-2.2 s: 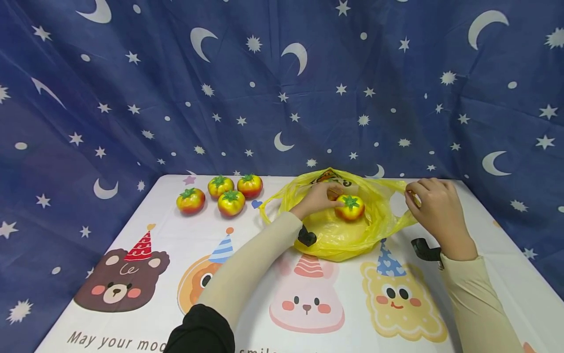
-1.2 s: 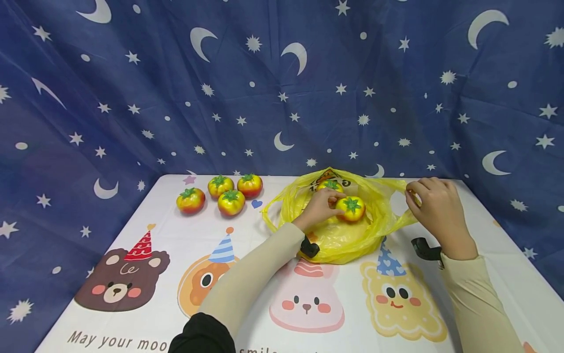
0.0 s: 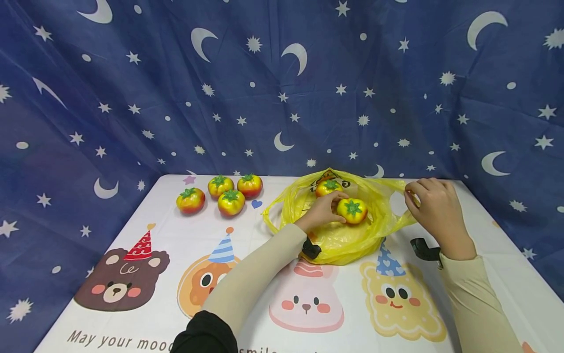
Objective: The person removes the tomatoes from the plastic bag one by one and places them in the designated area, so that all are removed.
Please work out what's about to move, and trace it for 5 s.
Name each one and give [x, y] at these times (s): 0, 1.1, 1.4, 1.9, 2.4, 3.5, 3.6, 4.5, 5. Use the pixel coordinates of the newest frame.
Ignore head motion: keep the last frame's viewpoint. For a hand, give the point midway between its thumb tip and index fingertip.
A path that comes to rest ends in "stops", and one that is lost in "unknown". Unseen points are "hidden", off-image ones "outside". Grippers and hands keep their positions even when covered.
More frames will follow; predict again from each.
yellow-red tomato: [352, 211] [352, 205] [350, 199] [337, 193] [313, 193] [264, 195] [259, 195] [220, 199] [206, 201]
left hand: [347, 209] [349, 203] [345, 197] [332, 191] [308, 191] [259, 193] [254, 194] [214, 198] [201, 200]

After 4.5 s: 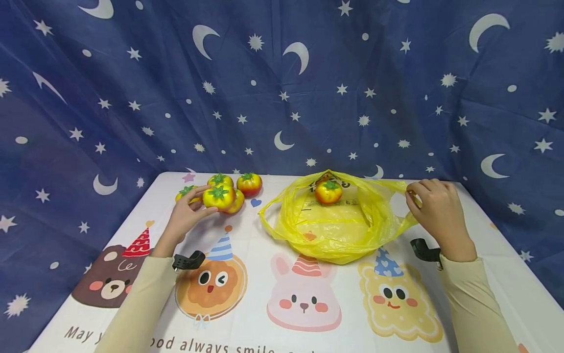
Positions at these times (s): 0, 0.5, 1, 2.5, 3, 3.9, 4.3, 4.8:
yellow-red tomato: [219, 197] [206, 199] [199, 202] [201, 212] stops
left hand: [214, 196] [201, 198] [193, 202] [195, 212] [194, 210] [178, 199] [192, 191] [225, 184]

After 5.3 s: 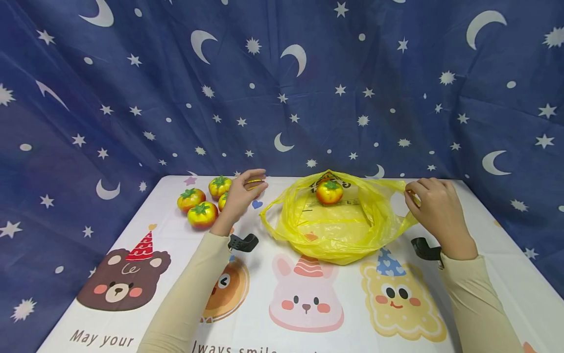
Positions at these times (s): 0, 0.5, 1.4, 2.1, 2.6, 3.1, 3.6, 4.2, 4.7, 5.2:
left hand: [265, 178] [296, 176] [325, 184] [327, 187] [326, 188] [326, 188] [327, 190] [326, 190] [329, 192] [329, 194]

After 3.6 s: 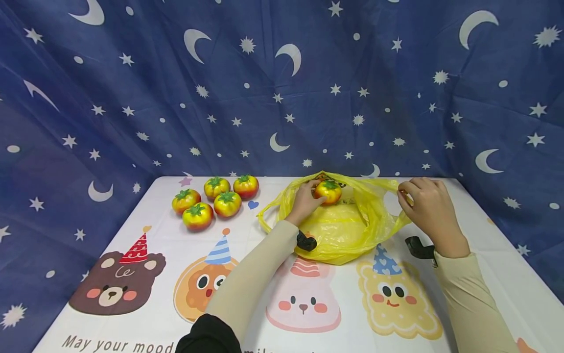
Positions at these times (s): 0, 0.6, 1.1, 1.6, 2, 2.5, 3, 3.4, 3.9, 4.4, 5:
yellow-red tomato: [329, 192] [328, 192] [330, 196] [331, 198] [331, 199] [331, 199] [326, 196] [320, 197] [302, 197] [279, 194] [248, 198]
left hand: [322, 189] [321, 189] [325, 192] [325, 193] [325, 194] [325, 194] [321, 190] [312, 191] [293, 192] [271, 190] [239, 195]

